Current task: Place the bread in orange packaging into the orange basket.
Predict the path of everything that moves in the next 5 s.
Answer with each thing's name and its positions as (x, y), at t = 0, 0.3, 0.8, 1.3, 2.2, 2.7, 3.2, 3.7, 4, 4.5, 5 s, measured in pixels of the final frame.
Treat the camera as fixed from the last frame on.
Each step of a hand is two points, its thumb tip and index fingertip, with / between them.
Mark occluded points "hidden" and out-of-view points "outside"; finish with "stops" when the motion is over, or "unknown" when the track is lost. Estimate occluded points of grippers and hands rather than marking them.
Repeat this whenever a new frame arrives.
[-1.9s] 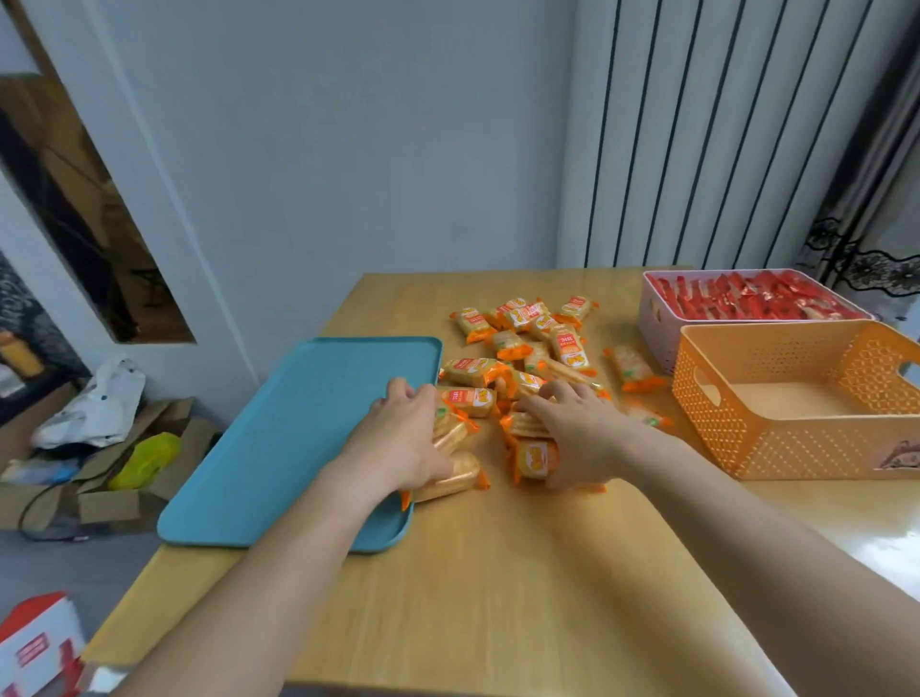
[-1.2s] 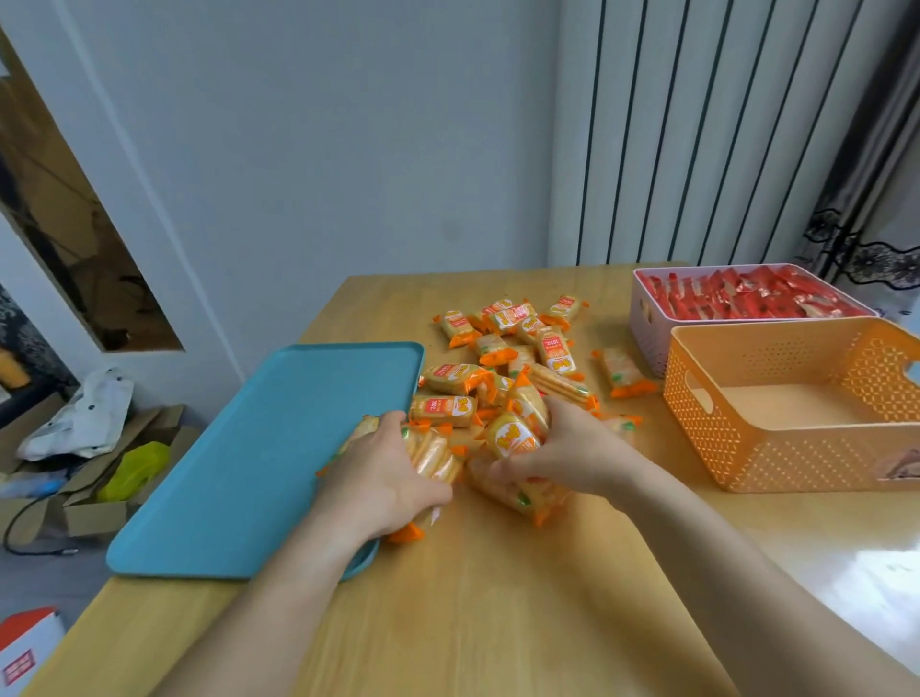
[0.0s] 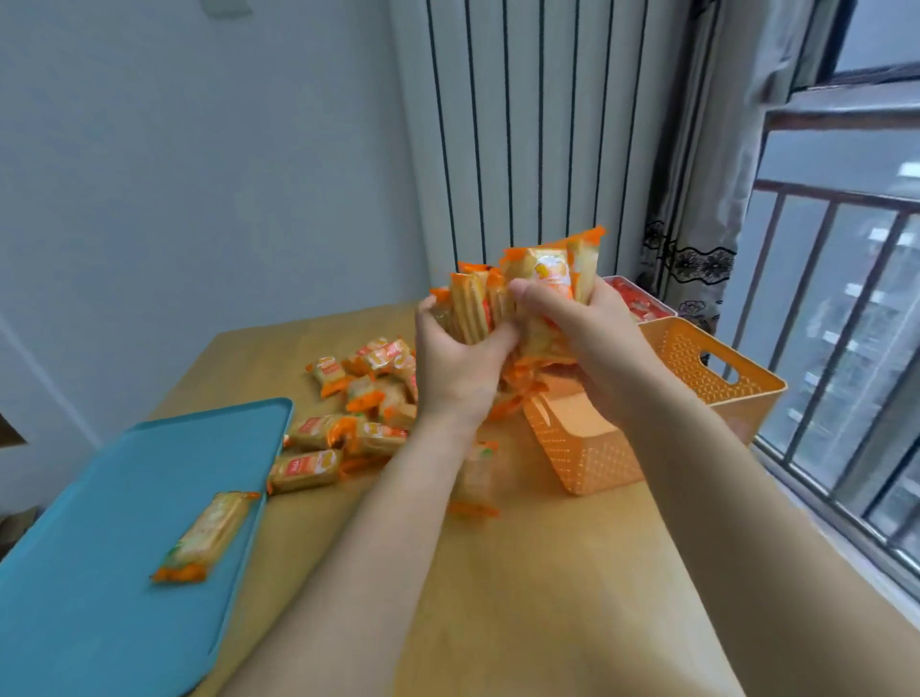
bunch of orange bread packets: (474, 305) (586, 376) (554, 414) (515, 427) (506, 418) (505, 416) (505, 403) (506, 393) (515, 391) stops
bunch of orange bread packets: (551, 287) (622, 344) (574, 408) (574, 408) (574, 408) (574, 408) (574, 408) (574, 408) (574, 408) (581, 415) (588, 409)
left hand: (530, 310)/(464, 301) (588, 303)/(551, 294) (517, 374)/(543, 353) (505, 389)/(519, 379) (510, 387)/(508, 376) (523, 398)/(525, 352) (519, 388)/(525, 350) (504, 381)/(518, 342) (544, 391)/(527, 328) (543, 370)/(528, 362) (536, 362)/(537, 341)
right hand: (505, 293)/(514, 290) (575, 299)/(594, 323) (574, 340)/(561, 339) (514, 398)/(510, 383) (528, 389)/(521, 355) (540, 364)/(523, 373) (531, 373)/(533, 365) (562, 351)/(525, 346) (553, 364)/(520, 359) (578, 430)/(557, 402) (569, 368)/(529, 362)

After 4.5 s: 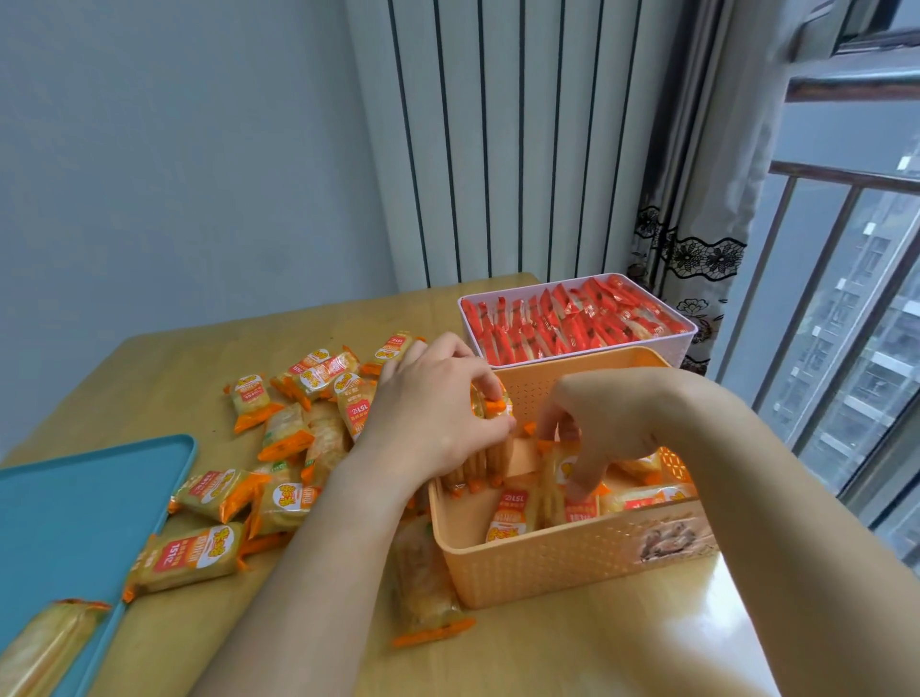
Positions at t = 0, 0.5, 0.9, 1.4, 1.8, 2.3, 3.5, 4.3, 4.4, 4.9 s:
bunch of orange bread packets: (480, 438) (483, 441) (504, 439) (507, 438) (515, 452) (519, 436) (525, 442) (540, 435) stops
left hand: (520, 410)/(500, 398) (510, 399)/(511, 370) (531, 418)/(539, 406) (535, 406)/(535, 402) (581, 417)/(565, 370) (551, 402)/(549, 370) (575, 410)/(570, 398) (574, 405)/(583, 395) (573, 403)/(583, 392) (577, 413)/(582, 380)
right hand: (568, 499)/(539, 450) (555, 405)/(501, 397) (580, 417)/(573, 391) (607, 377)/(586, 365) (576, 405)/(557, 399) (586, 424)/(588, 415) (575, 404)/(583, 396) (618, 482)/(596, 457) (622, 421)/(599, 391) (627, 374)/(578, 347)

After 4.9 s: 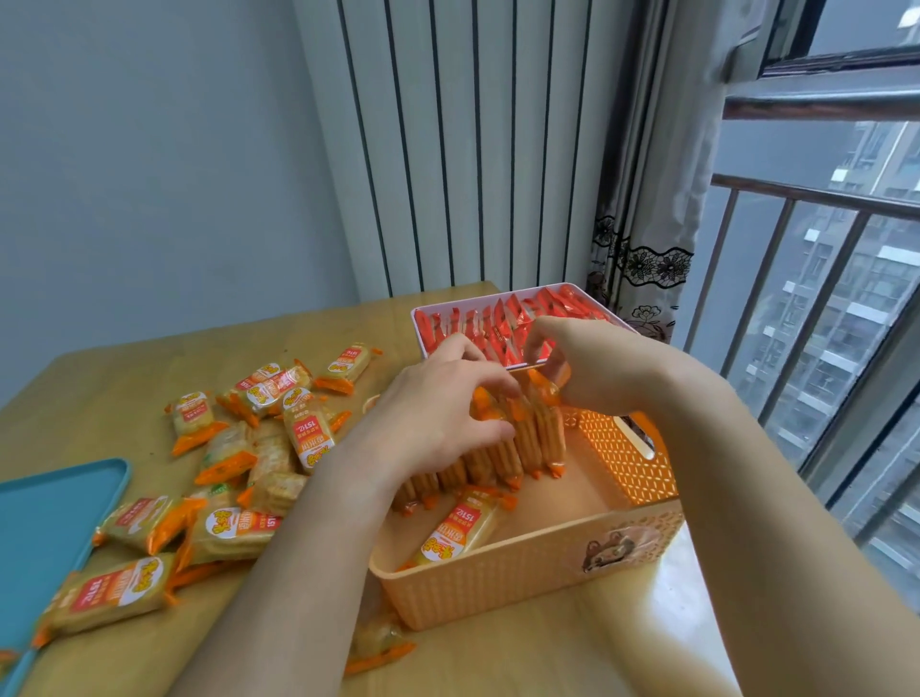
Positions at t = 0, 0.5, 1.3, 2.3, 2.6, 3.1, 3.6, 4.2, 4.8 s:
bunch of orange bread packets: (492, 448) (480, 433) stops
orange bread packet: (377, 632) (377, 632) (377, 632) (377, 632) (377, 632) (377, 632) (301, 612) (208, 563) hidden
bunch of orange bread packets: (109, 592) (109, 592) (109, 592) (109, 592) (126, 586) (153, 576) (224, 527) (105, 503) outside
bunch of orange bread packets: (241, 529) (241, 529) (241, 529) (241, 529) (241, 529) (216, 553) (275, 537) (190, 522) (124, 532)
left hand: (521, 426)/(526, 392) (505, 496)/(502, 487) (599, 384)/(544, 299) (422, 406)/(428, 401) (153, 547)/(194, 508) (141, 609)/(162, 499) (238, 519)/(249, 453) (114, 528)/(83, 448) outside
right hand: (571, 385)/(524, 358) (578, 357)/(550, 350) (521, 326)/(528, 343) (567, 336)/(546, 321) (299, 424)/(283, 413) (277, 496)/(273, 459) (291, 598)/(326, 509) (192, 598)/(254, 478) (115, 523)/(135, 456)

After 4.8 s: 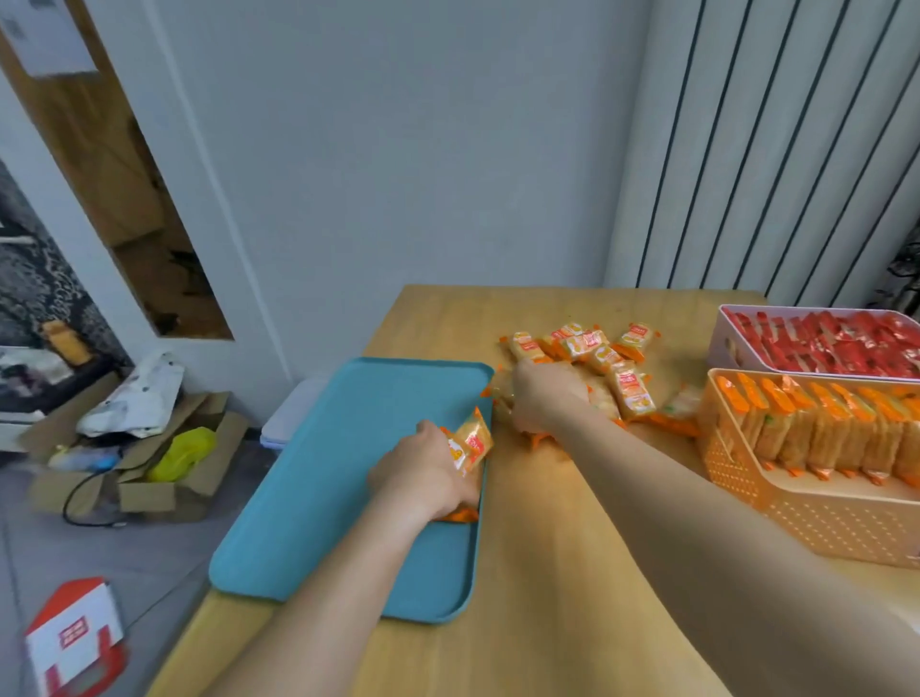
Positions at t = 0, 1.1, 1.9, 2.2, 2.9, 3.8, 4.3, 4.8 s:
bunch of orange bread packets: (467, 446) (855, 467) (793, 464) (793, 464) (769, 440) (767, 452) (751, 460) (759, 453)
bunch of orange bread packets: (529, 410) outside (915, 442) (893, 463) (909, 442) outside outside outside
left hand: (474, 492)/(435, 450) outside/(833, 351) (828, 370)/(869, 319) (784, 352)/(788, 314) (805, 413)/(800, 381) (794, 406)/(781, 391) (776, 416)/(781, 412) (774, 411)/(778, 411)
right hand: (524, 403)/(527, 365) (910, 394)/outside (891, 373)/(868, 371) (811, 373)/(821, 379) (872, 401)/(841, 391) (783, 411)/(770, 401) (760, 429)/(775, 446) (809, 449)/(809, 457)

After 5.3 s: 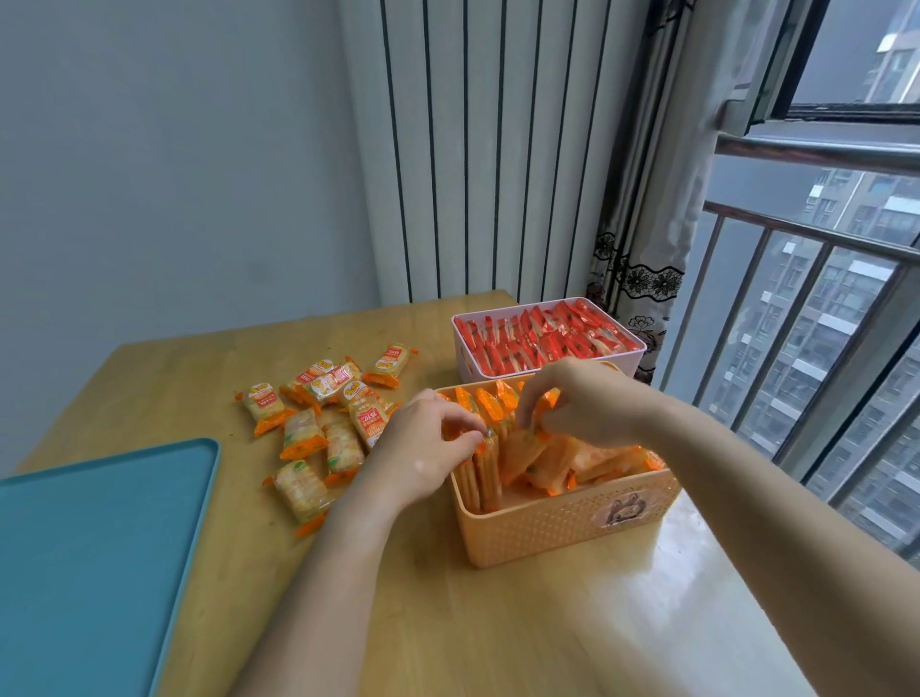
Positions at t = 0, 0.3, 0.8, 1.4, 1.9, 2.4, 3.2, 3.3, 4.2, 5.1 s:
bunch of orange bread packets: (477, 467) (489, 471) (501, 466) (520, 464) (520, 482) (520, 481) (540, 469) (542, 469) (546, 469) (534, 457)
bunch of orange bread packets: (561, 457) (549, 469) (555, 461) (587, 465) (583, 464) (586, 463) (659, 457) (659, 457) (583, 444) (577, 446)
left hand: (482, 426)/(489, 423) (518, 433)/(512, 413) (512, 429)/(515, 438) (547, 446)/(552, 407) (559, 425)/(540, 436) (557, 425)/(540, 434) (558, 444)/(572, 417) (559, 443)/(569, 425) (555, 438)/(565, 423) (519, 425)/(523, 408)
right hand: (550, 413)/(522, 430) (527, 420)/(514, 418) (548, 445)/(559, 423) (557, 411)/(547, 419) (572, 449)/(605, 449) (570, 459)/(602, 450) (569, 427)/(565, 427) (599, 414)/(585, 408) (571, 398)/(581, 406) (597, 369)/(578, 377)

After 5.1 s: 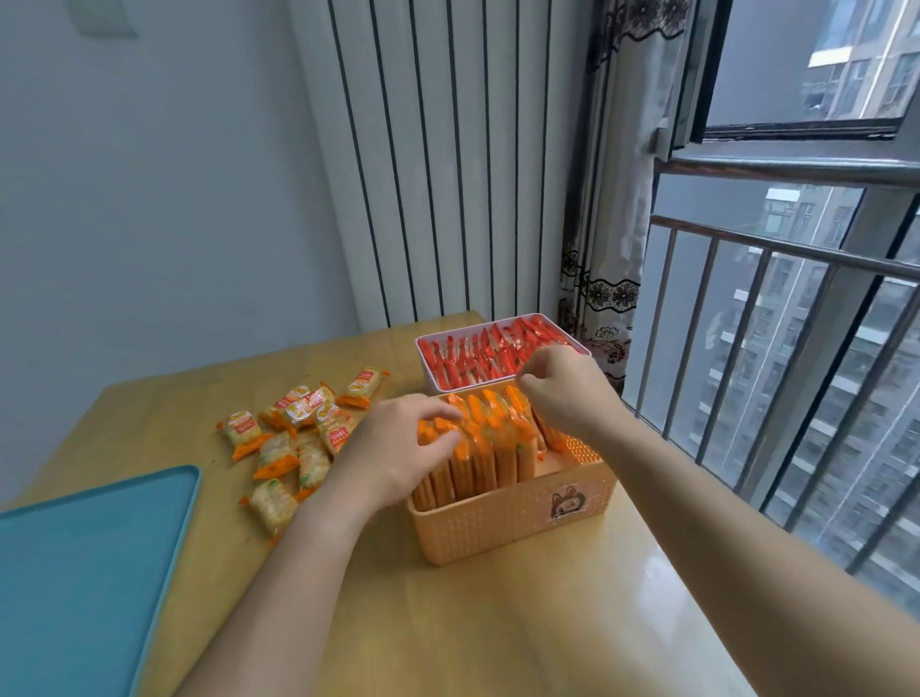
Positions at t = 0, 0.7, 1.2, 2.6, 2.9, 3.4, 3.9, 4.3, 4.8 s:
bunch of orange bread packets: (280, 486) (275, 506) (288, 470) (515, 362) (490, 439) (457, 436) (420, 462) (421, 472) (420, 483)
bunch of orange bread packets: (338, 434) (320, 442) (353, 433) (560, 381) (556, 420) (508, 405) (512, 419) (489, 392) (449, 476)
left hand: (459, 430)/(464, 415) (268, 544)/(268, 504) (283, 447)/(241, 435) (544, 376)/(495, 342) (480, 402)/(450, 363) (471, 427)/(461, 384) (428, 463)/(441, 424) (448, 488)/(447, 466) (420, 470)/(432, 447)
right hand: (528, 375)/(515, 384) (306, 448)/(336, 411) (335, 433)/(365, 408) (563, 344)/(566, 323) (581, 359)/(564, 351) (498, 373)/(511, 360) (475, 384)/(491, 363) (460, 395)/(471, 357) (410, 445)/(447, 408)

